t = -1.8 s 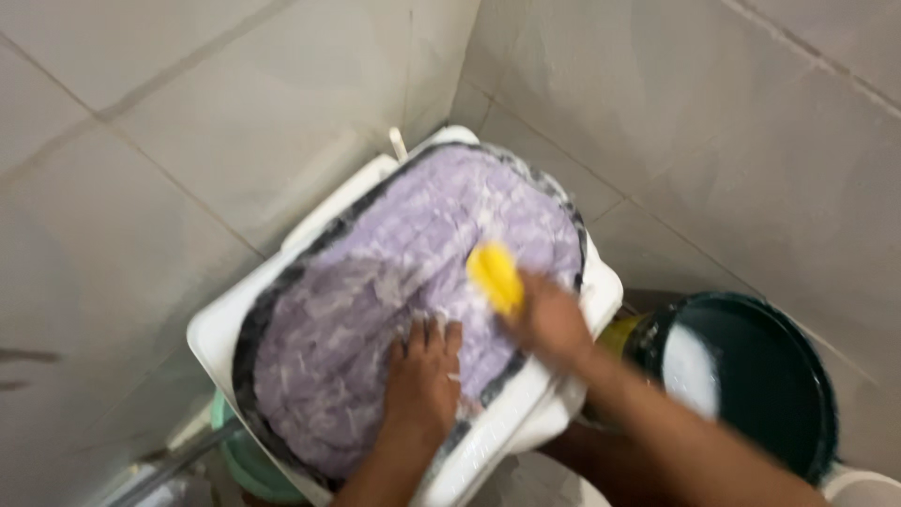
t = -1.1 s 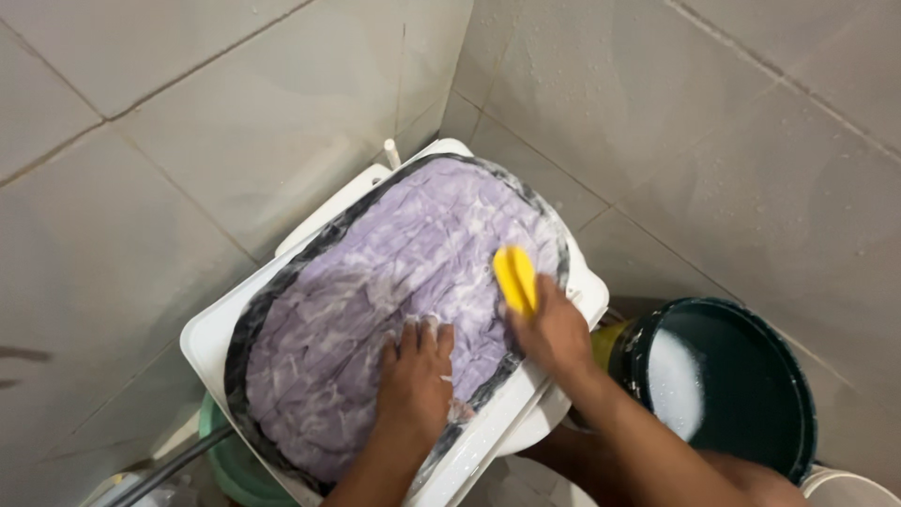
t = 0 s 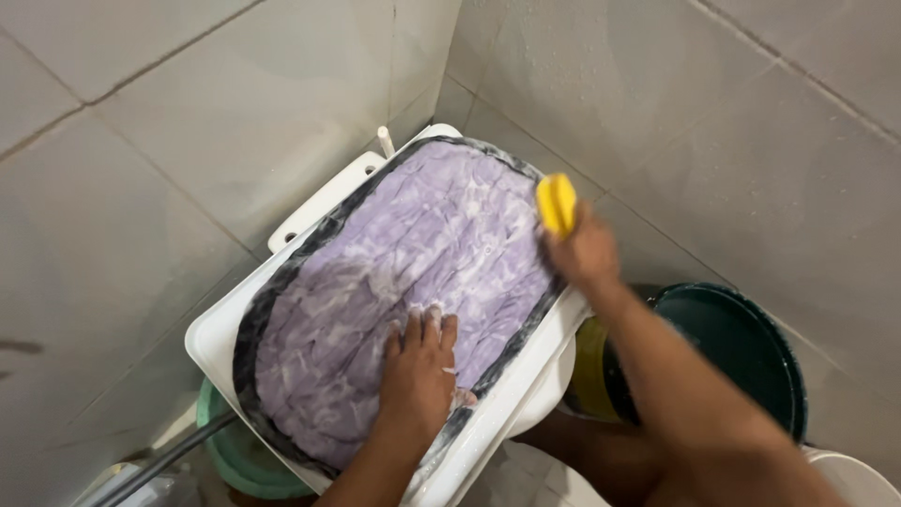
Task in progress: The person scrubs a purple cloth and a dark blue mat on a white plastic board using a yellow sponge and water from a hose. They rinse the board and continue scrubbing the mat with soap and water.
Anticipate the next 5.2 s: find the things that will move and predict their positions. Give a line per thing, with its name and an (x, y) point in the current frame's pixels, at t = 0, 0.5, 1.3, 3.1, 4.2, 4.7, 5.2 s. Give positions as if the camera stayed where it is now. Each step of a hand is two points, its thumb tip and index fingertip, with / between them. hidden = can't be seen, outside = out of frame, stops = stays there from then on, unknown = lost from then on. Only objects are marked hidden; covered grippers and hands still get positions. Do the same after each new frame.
purple cloth mat with dark border: (401, 296) (415, 301) (434, 287) (669, 187) outside outside outside
yellow scrub brush: (558, 206) (482, 275) (343, 350) (432, 415) stops
left hand: (471, 401)/(449, 316) (449, 374)/(440, 317) (277, 343)/(252, 310) outside (300, 342)/(299, 331) unknown
right hand: (538, 246)/(569, 224) (486, 299)/(512, 266) (345, 386)/(370, 352) outside outside outside outside

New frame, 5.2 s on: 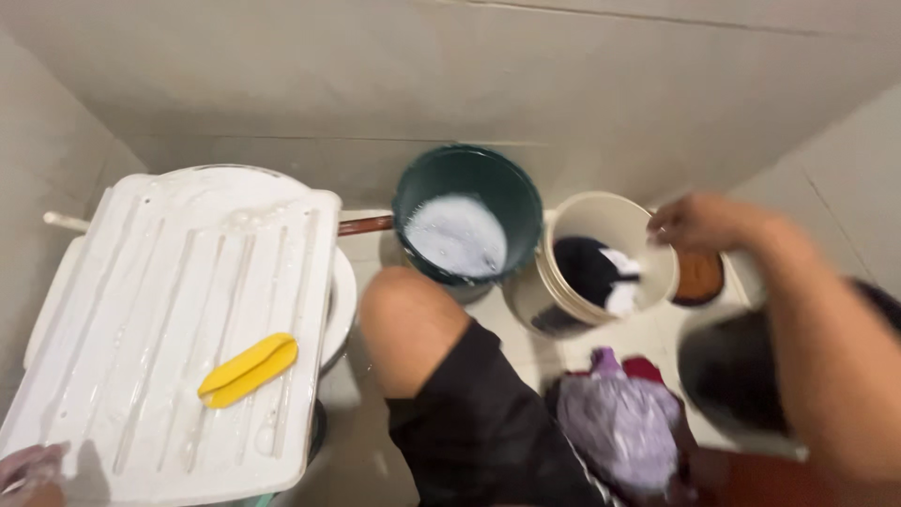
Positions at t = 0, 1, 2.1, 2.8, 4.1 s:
yellow scrub brush: (248, 370) (211, 359) (243, 347) (275, 309) (322, 386)
left hand: (63, 413)/(27, 429) outside outside (12, 492)/outside (56, 439)/(30, 459)
right hand: (655, 239)/(653, 225) (207, 387)/(186, 354) (231, 380)/(204, 343) (229, 340)/(244, 321) (288, 391)/(302, 377)

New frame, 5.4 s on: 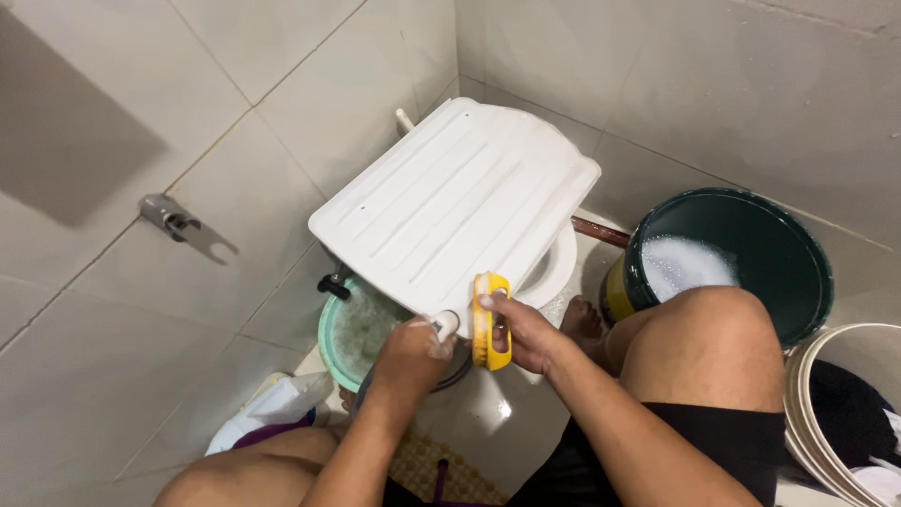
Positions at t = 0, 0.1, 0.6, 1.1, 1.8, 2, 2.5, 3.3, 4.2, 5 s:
yellow scrub brush: (491, 321) (492, 323) (494, 324) (489, 326) (489, 329) (487, 328) (486, 330) (490, 326) (535, 247) (471, 349)
white ribbed plastic board: (455, 211) (458, 211) (461, 214) (460, 217) (458, 218) (457, 218) (457, 217) (455, 217) (432, 201) (443, 234)
white spray nozzle with hose: (442, 325) (438, 315) (416, 258) (383, 231) (390, 184) (401, 225) (439, 263) (221, 301) (185, 430) hidden
left hand: (454, 335)/(437, 337) (450, 327)/(433, 331) (431, 268)/(412, 274) (401, 240)/(376, 251) (406, 194)/(381, 203) (419, 236)/(393, 243) (454, 273)/(428, 282) (237, 313)/(238, 297) (185, 431)/(187, 435) (239, 330)/(240, 336)
right hand: (483, 298)/(478, 306) (483, 298)/(478, 307) (480, 302)/(478, 311) (478, 303)/(476, 316) (474, 306)/(475, 317) (474, 305)/(474, 316) (473, 309)/(474, 320) (479, 306)/(477, 316) (526, 205)/(504, 236) (460, 328)/(458, 332)

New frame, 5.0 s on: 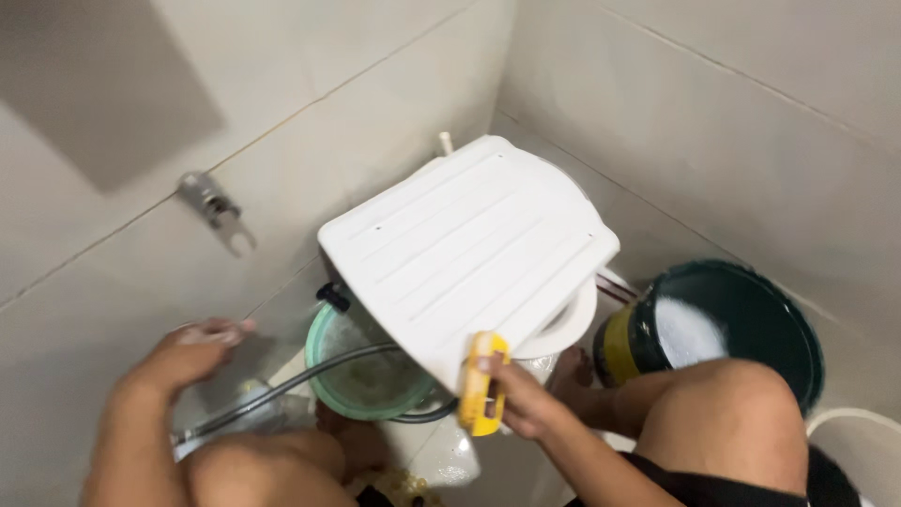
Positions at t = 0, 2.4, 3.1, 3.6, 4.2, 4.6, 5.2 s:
yellow scrub brush: (484, 383) hidden (722, 304) (725, 301) (714, 279) (543, 228) (455, 334)
dark blue woven mat: hidden outside (821, 362) (792, 344) (758, 324) (828, 142) (504, 234)
left hand: (243, 330)/(239, 336) (536, 329)/(512, 313) (741, 286)/(709, 264) (733, 293)/(736, 284) (728, 240)/(705, 239) (582, 193)/(558, 167) (524, 333)/(483, 284)
right hand: (477, 360)/(470, 362) outside (846, 325)/(862, 321) (641, 362)/(650, 354) (750, 291)/(760, 276) (862, 53)/(878, 32) (571, 228)/(570, 219)

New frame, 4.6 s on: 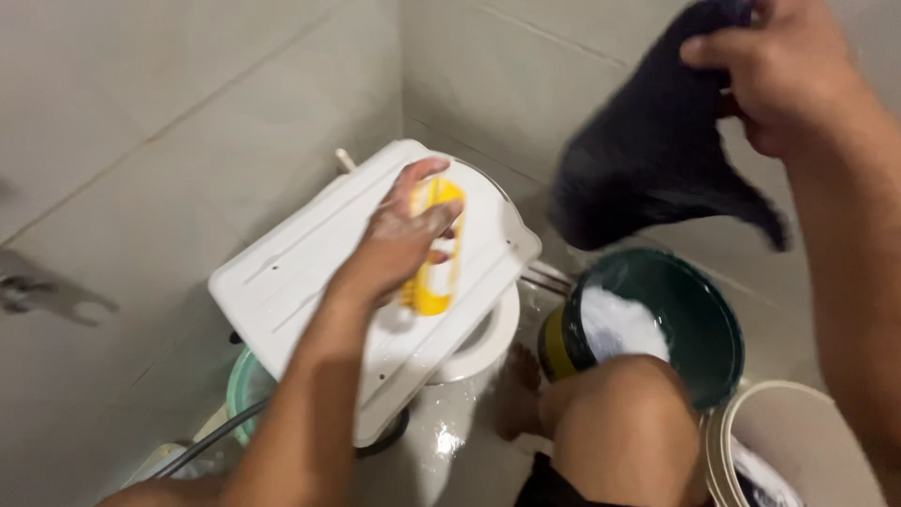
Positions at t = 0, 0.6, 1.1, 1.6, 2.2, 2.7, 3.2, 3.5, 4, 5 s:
yellow scrub brush: (434, 246) (369, 360) (357, 309) (141, 123) (231, 380) (340, 402) (388, 251) (378, 228) (396, 219) (368, 226)
dark blue woven mat: (655, 148) (404, 252) (396, 235) (377, 148) (374, 237) (397, 284) (417, 287) stops
left hand: (464, 208)/(444, 183) (439, 350)/(395, 305) (387, 259)/(378, 243) (218, 48)/(206, 33) (332, 337)/(332, 324) (372, 345)/(367, 351) (306, 281)/(275, 262) (317, 306)/(277, 266) (341, 289)/(323, 272) (349, 285)/(329, 282)
right hand: (692, 56)/(705, 35) (480, 237)/(479, 228) (431, 256)/(451, 226) (474, 116)/(471, 106) (514, 205)/(494, 201) (485, 262)/(478, 254) (383, 276)/(398, 250) (372, 258)/(385, 219) (394, 243)/(412, 216) (375, 240)/(389, 213)

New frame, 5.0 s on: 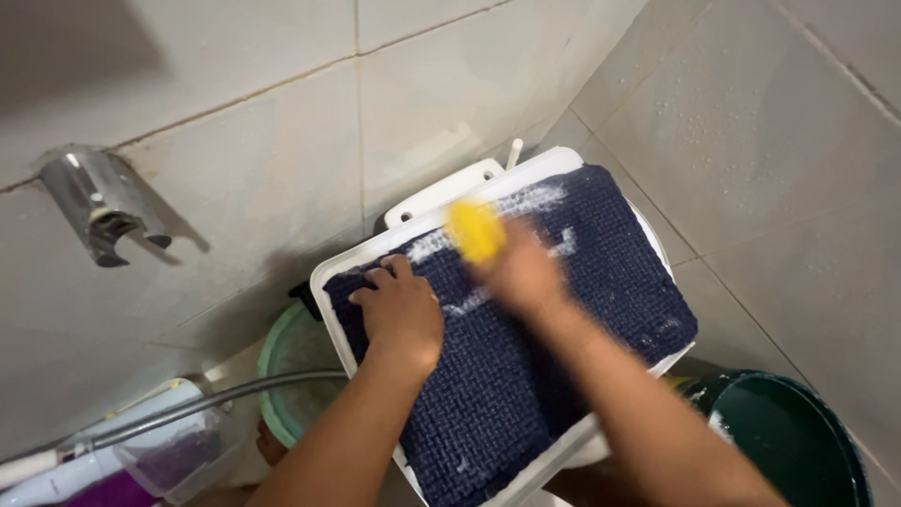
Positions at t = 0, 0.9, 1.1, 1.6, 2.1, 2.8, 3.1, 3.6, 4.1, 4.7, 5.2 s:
yellow scrub brush: (476, 232) (584, 179) (573, 181) (566, 196) (557, 220) (533, 247) (618, 209) (573, 233) (546, 250) (625, 201) (587, 194)
right hand: (479, 255)/(506, 226) (565, 203)/(594, 185) (560, 202)/(591, 183) (565, 215)/(594, 194) (555, 235)/(584, 211) (542, 267)/(568, 236) (590, 233)/(622, 216) (569, 258)/(599, 234) (558, 269)/(586, 235) (577, 230)/(614, 204) (550, 221)/(592, 203)

